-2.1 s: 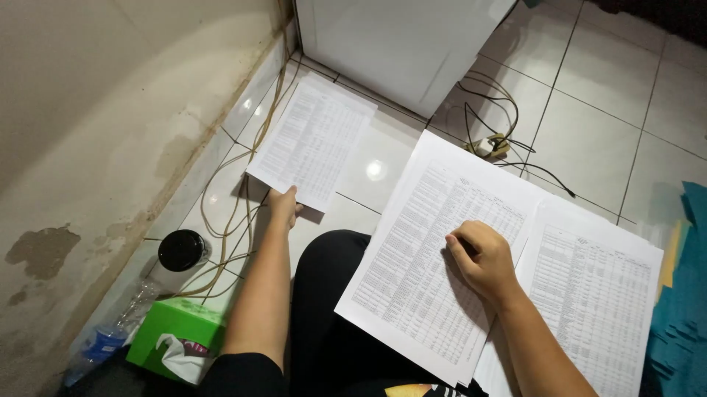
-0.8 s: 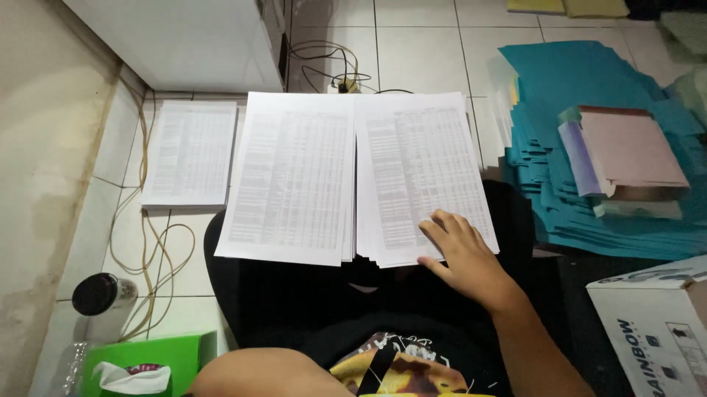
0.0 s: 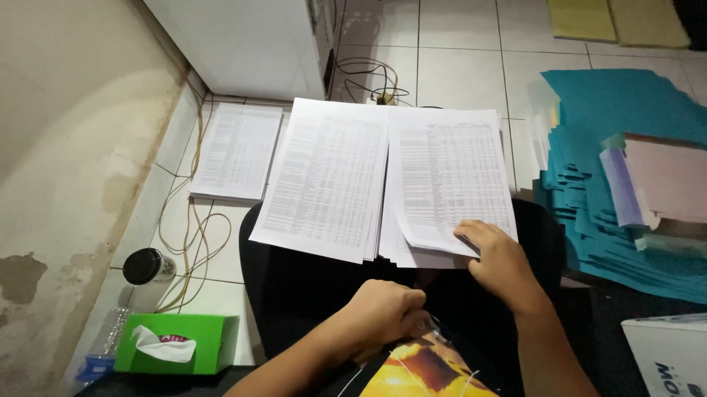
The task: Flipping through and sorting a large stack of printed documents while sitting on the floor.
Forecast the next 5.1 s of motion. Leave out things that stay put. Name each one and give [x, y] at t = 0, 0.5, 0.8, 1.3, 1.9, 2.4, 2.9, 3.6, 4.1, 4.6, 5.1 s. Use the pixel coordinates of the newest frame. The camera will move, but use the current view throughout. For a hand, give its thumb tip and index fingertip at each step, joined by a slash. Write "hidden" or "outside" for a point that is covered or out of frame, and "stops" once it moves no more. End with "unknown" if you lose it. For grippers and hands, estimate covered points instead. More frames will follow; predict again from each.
sheaf of printed table pages: [450, 182] [446, 182] [446, 182] [446, 182] [445, 175] [447, 175] [333, 168] [500, 140] [448, 182] [366, 137] [332, 167]
left hand: [424, 308]/[403, 306] [299, 218]/[269, 202] [349, 227]/[340, 209] [400, 268]/[409, 244] [408, 246]/[407, 244] [333, 243]/[327, 215] [294, 246]/[288, 244] [422, 265]/[415, 244] [416, 247]/[414, 248] [307, 259]/[304, 229] [293, 260]/[281, 244]
right hand: [479, 262]/[454, 230] [445, 271]/[447, 237] [446, 265]/[452, 233] [447, 267]/[453, 238] [458, 257]/[452, 238] [466, 226]/[458, 216] [307, 242]/[306, 218] [517, 195]/[517, 184] [456, 253]/[436, 222] [381, 203]/[365, 183] [321, 229]/[309, 213]

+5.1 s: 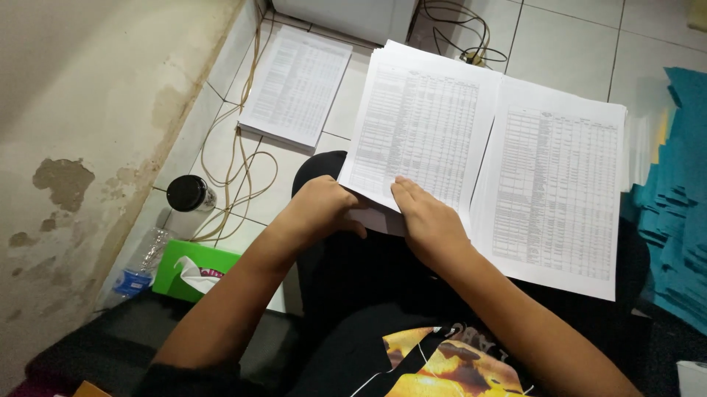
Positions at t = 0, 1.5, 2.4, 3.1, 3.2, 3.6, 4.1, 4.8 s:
sheaf of printed table pages: [425, 138] [578, 189] [433, 138] [619, 152] [586, 174] [571, 185] [500, 89] [442, 138]
left hand: [368, 234]/[356, 214] [516, 260]/[508, 267] [369, 210]/[365, 211] [501, 279]/[492, 258] [499, 276]/[495, 257] [509, 255]/[514, 260] [374, 228]/[367, 200] [492, 292]/[482, 274]
right hand: [408, 209]/[395, 187] [548, 289]/[542, 242] [388, 220]/[402, 186] [625, 248]/[604, 218] [589, 268]/[561, 230] [542, 282]/[541, 238] [511, 183]/[503, 152] [474, 170]/[465, 186]

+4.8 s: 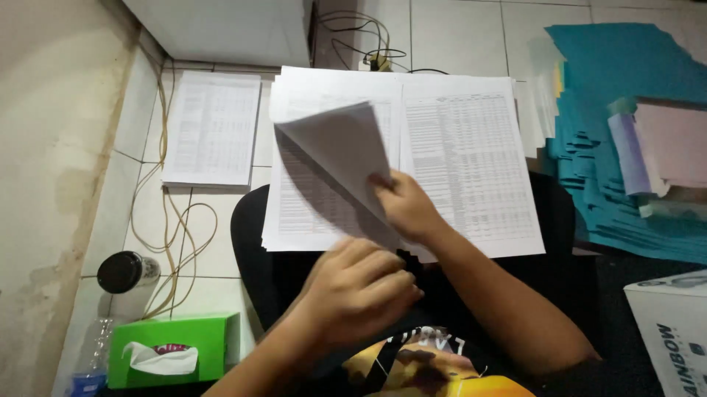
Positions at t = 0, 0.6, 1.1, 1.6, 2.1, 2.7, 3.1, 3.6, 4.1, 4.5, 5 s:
sheaf of printed table pages: [340, 154] [540, 151] [473, 164] [470, 167] [325, 157] [337, 158] [341, 160] [347, 153] [552, 103] [491, 162] [473, 167]
left hand: [407, 297]/[396, 280] [471, 280]/[463, 249] [441, 258]/[432, 256] [364, 232]/[352, 203] [310, 260]/[293, 257] [291, 252]/[304, 250] [288, 250]/[278, 255] [298, 202]/[298, 191] [461, 273]/[461, 240] [476, 271]/[467, 238] [438, 262]/[431, 263]
right hand: [377, 177]/[376, 193] [573, 226]/[585, 206] [503, 242]/[466, 218] [501, 216]/[498, 226] [351, 236]/[325, 210] [346, 246]/[327, 210] [349, 243]/[331, 214] [353, 222]/[336, 201] [576, 187]/[552, 169] [511, 234]/[482, 215] [500, 243]/[467, 221]

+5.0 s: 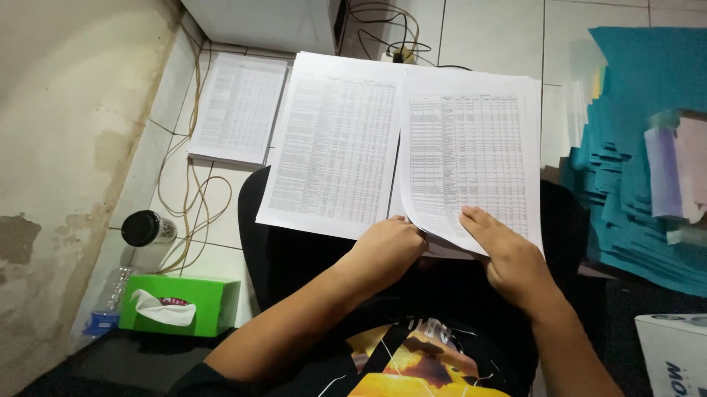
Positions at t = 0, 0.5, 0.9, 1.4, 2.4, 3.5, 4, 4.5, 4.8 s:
sheaf of printed table pages: [471, 163] [461, 157] [354, 113] [332, 143] [336, 144] [479, 173] [474, 172] [462, 162] [455, 165]
left hand: [422, 254]/[416, 254] [345, 206]/[346, 176] [289, 233]/[294, 221] [290, 229]/[276, 229] [268, 223]/[273, 231] [436, 265]/[435, 242] [421, 244]/[421, 252] [408, 241]/[412, 242] [417, 223]/[410, 232]
right hand: [491, 244]/[460, 218] [508, 239]/[486, 209] [372, 196]/[361, 174] [338, 218]/[327, 201] [333, 226]/[326, 198] [488, 251]/[460, 222] [459, 263]/[455, 224] [470, 254]/[453, 222] [468, 235]/[461, 221]

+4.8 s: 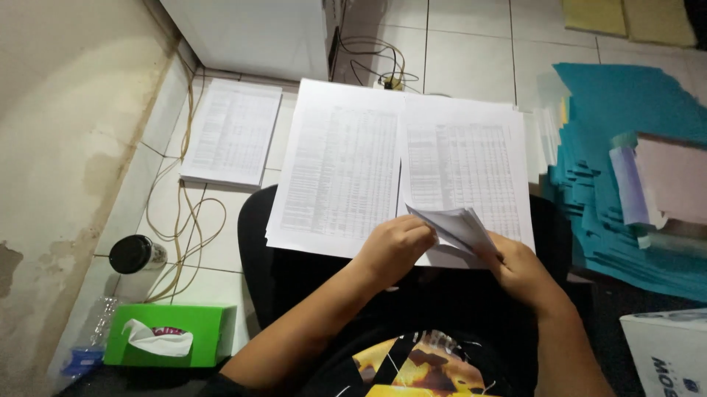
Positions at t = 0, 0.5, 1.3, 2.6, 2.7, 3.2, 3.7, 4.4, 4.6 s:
sheaf of printed table pages: [464, 182] [471, 185] [425, 119] [482, 142] [473, 175] [476, 184] [460, 159] [327, 166] [330, 174]
left hand: [436, 236]/[429, 246] [452, 227]/[452, 228] [308, 243]/[302, 231] [441, 277]/[429, 257] [440, 274]/[426, 261] [446, 253]/[445, 252] [317, 238]/[317, 208] [289, 255]/[287, 260] [279, 253]/[287, 257]
right hand: [478, 247]/[467, 235] [483, 247]/[468, 239] [439, 200]/[428, 183] [498, 242]/[477, 209] [497, 255]/[466, 224] [476, 267]/[460, 229] [485, 215]/[482, 212] [338, 240]/[323, 220] [347, 251]/[324, 224]

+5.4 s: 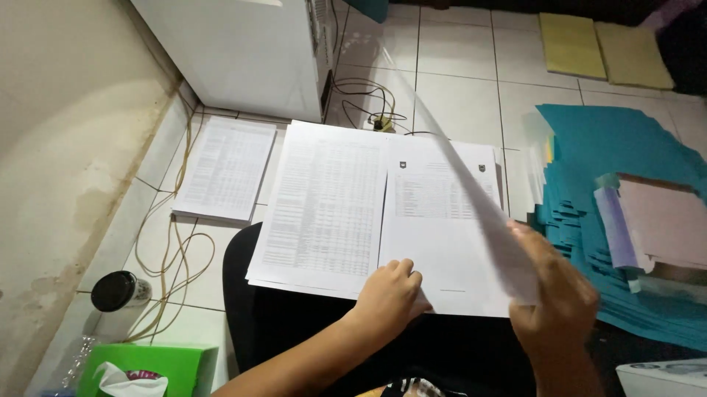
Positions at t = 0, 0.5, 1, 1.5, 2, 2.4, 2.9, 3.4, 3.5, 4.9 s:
sheaf of printed table pages: [470, 182] [453, 224] [448, 214] [331, 188] [330, 202] [328, 206] [390, 180] [448, 223] [454, 226] [329, 185]
left hand: [429, 309]/[410, 292] [406, 306]/[405, 316] [357, 274]/[353, 254] [298, 299]/[284, 263] [293, 287]/[276, 267] [288, 272]/[282, 273] [379, 277]/[374, 250] [424, 321]/[427, 278] [427, 307]/[424, 287] [291, 296]/[283, 264]
right hand: [518, 255]/[519, 231] [472, 303]/[449, 271] [474, 273]/[470, 258] [346, 269]/[324, 238] [327, 267]/[318, 249] [320, 270]/[316, 251] [400, 208]/[393, 224] [472, 297]/[446, 270] [472, 304]/[444, 274] [336, 251]/[323, 234]

